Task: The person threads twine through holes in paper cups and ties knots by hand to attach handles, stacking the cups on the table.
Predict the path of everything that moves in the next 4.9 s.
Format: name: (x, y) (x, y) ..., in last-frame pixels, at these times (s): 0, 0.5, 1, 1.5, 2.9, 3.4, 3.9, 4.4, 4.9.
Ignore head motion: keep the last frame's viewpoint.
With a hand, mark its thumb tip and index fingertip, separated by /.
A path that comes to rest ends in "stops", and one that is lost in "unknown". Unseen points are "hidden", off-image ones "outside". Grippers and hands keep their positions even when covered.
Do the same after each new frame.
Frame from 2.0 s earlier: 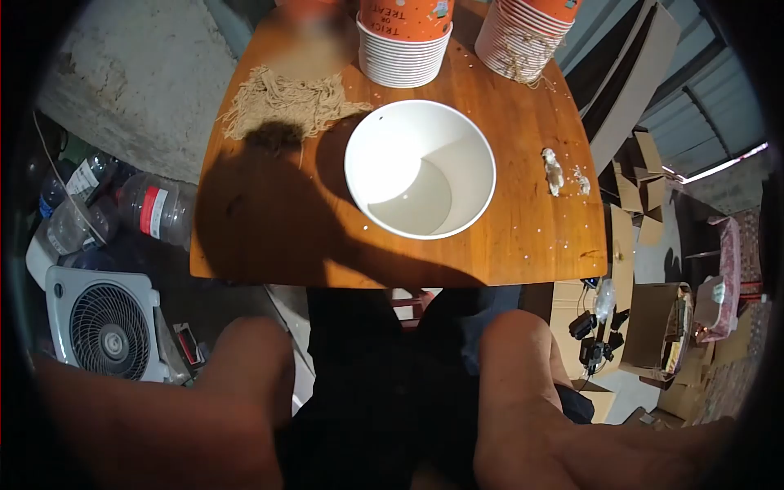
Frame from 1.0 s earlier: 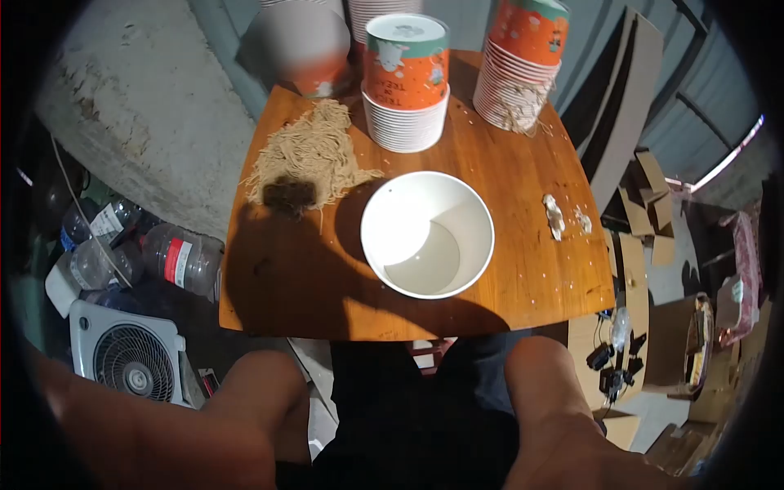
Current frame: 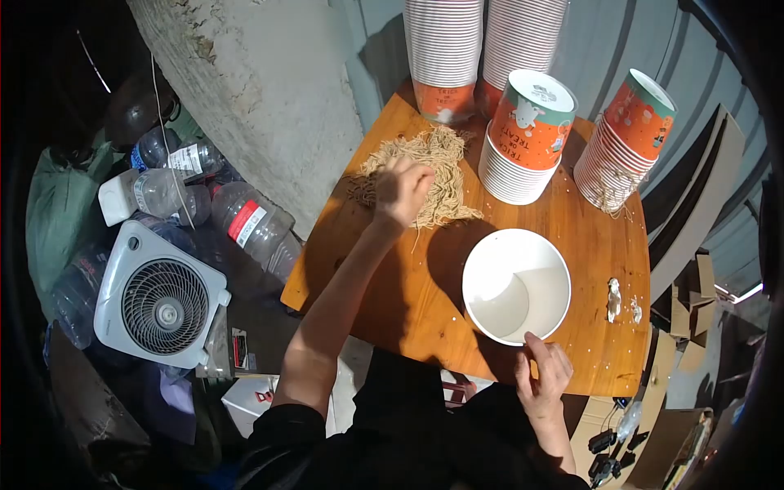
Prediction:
orange paper cup with white inside: (516, 287) (516, 279) (515, 279) (514, 272) stops
strand of tan twine: hidden hidden hidden hidden hidden (460, 330) (474, 337) (488, 338) (494, 344)
left hand: (430, 177)/(429, 173) (431, 186)/(430, 183) (441, 187)/(439, 184) (442, 188)/(440, 182) (426, 252)/(422, 252) (444, 352)/(446, 348) (446, 357)/(453, 354) (450, 349)/(453, 348) (464, 352)/(461, 352)
right hand: (521, 353)/(529, 337) (523, 338)/(530, 323) (522, 338)/(528, 324) (518, 330)/(524, 318) (521, 325)/(529, 310) (471, 365)/(477, 347) (504, 357)/(507, 350) (486, 369)/(497, 368) (489, 376)/(493, 371)

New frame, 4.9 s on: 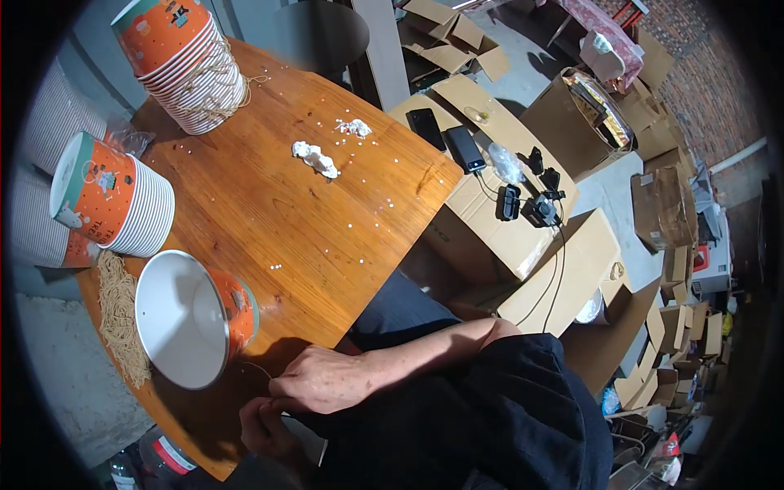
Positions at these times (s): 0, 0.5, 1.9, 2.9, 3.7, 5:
strand of tan twine: (260, 372) (273, 376) (304, 349) (277, 348) (240, 351) (206, 361)
left hand: (260, 403)/(263, 401) (286, 397)/(288, 395) (318, 428)/(315, 427) (230, 376)/(195, 367) (181, 375)/(173, 364) (203, 376)/(183, 346)
right hand: (282, 407)/(283, 395) (270, 348)/(259, 342) (280, 246)/(274, 235) (259, 323)/(252, 312) (241, 339)/(238, 333) (211, 363)/(210, 356)

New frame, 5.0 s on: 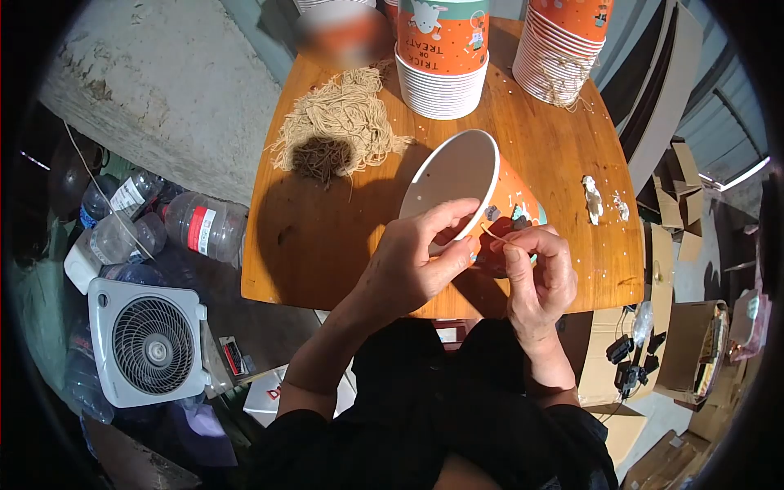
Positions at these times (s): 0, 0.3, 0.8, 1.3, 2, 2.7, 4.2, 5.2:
orange paper cup with white inside: (472, 196) (472, 197) (473, 196) (480, 179) stops
strand of tan twine: (500, 240) (501, 239) (503, 247) (495, 251) (489, 253) (524, 243) (380, 231) (530, 294)
left hand: (466, 243)/(471, 207) (470, 247)/(475, 211) (489, 250)/(495, 228) (486, 245)/(495, 229) (465, 227)/(476, 213) (401, 236)/(406, 225) (399, 297)/(394, 293) (333, 150)/(337, 143)
right hand: (500, 245)/(513, 242) (504, 243)/(516, 238) (504, 243)/(517, 243) (487, 256)/(502, 237) (488, 266)/(496, 249) (523, 254)/(526, 252) (417, 292)/(393, 270) (640, 292)/(627, 281)

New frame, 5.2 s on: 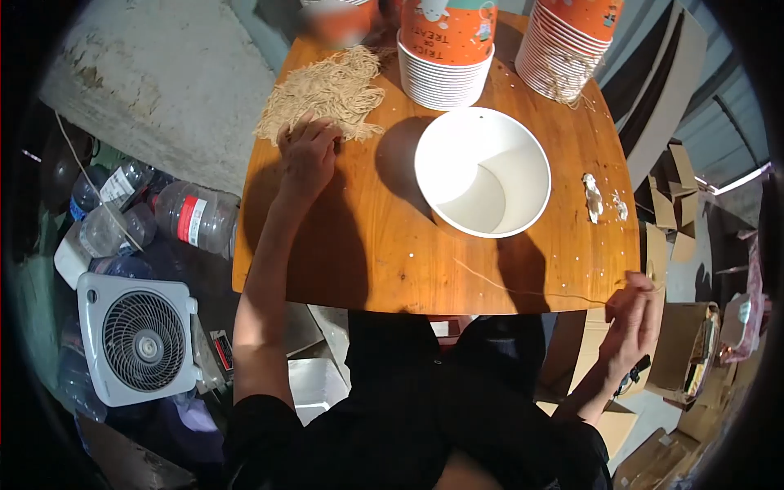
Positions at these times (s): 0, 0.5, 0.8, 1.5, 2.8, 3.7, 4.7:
strand of tan twine: (533, 293) (532, 283) (530, 283) (528, 280) (529, 281) (531, 278) (482, 229)
left hand: (331, 139)/(335, 132) (467, 238)/(483, 231) (467, 237)/(482, 231) (462, 238)/(482, 233) (475, 235)/(477, 233) (480, 221)/(480, 214) (489, 133)/(497, 135)
right hand: (643, 294)/(630, 282) (480, 274)/(480, 292) (478, 264)/(478, 279) (493, 256)/(494, 276) (479, 246)/(470, 273) (479, 246)/(465, 266) (484, 272)/(466, 266)

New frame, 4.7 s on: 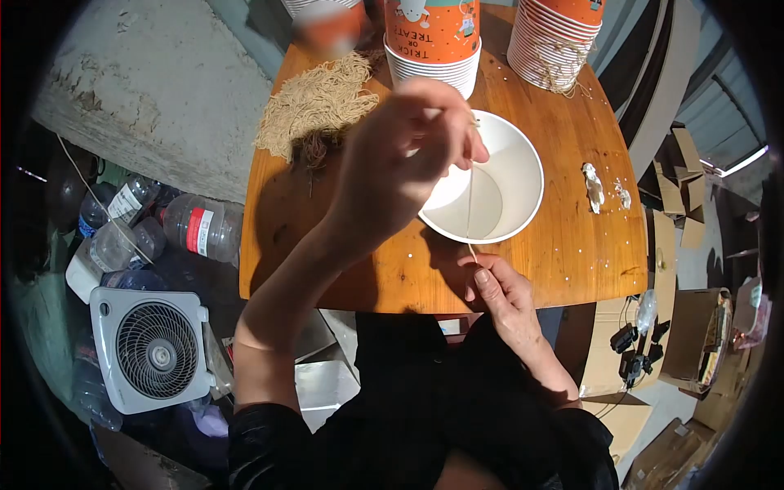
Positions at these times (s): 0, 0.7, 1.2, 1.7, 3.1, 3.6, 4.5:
strand of tan twine: (469, 227) (459, 258) (462, 257) (456, 267) (450, 263) (445, 257) (458, 257)
left hand: (463, 131)/(472, 132) (452, 329)/(460, 318) (461, 288)/(471, 287) (445, 283)/(458, 288) (460, 300)/(470, 280) (438, 284)/(458, 283) (447, 285)/(456, 287)
right hand: (478, 270)/(461, 264) (465, 291)/(444, 276) (463, 309)/(456, 297) (483, 313)/(485, 311) (451, 318)/(450, 315) (464, 288)/(467, 286) (468, 264)/(462, 269)

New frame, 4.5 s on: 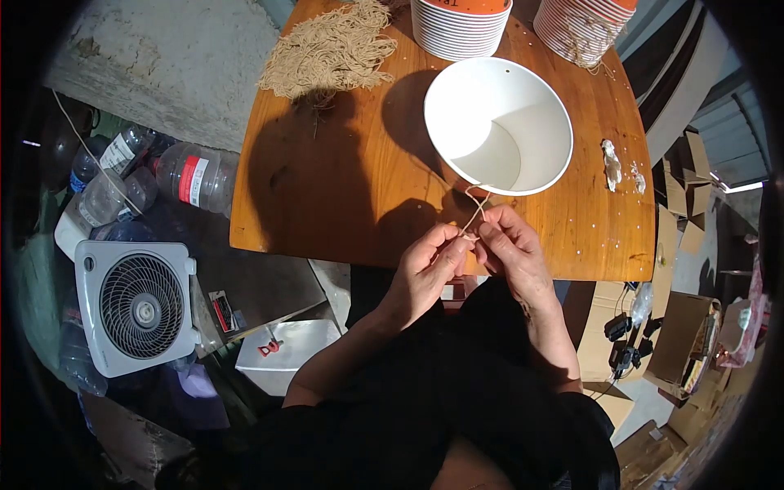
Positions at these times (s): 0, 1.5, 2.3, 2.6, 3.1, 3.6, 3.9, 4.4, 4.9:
left hand: (462, 241)/(470, 244) (454, 274)/(456, 236) (473, 226)/(475, 216) (469, 224)/(479, 222) (467, 219)/(483, 219) (475, 228)/(477, 222) (468, 220)/(473, 220) (463, 224)/(462, 214) (464, 209)/(458, 203)
right hand: (486, 220)/(478, 225) (477, 231)/(472, 220) (486, 233)/(491, 229) (489, 235)/(497, 233) (497, 236)/(499, 226) (497, 229)/(499, 216) (482, 221)/(483, 201) (479, 225)/(469, 197) (475, 224)/(469, 194)

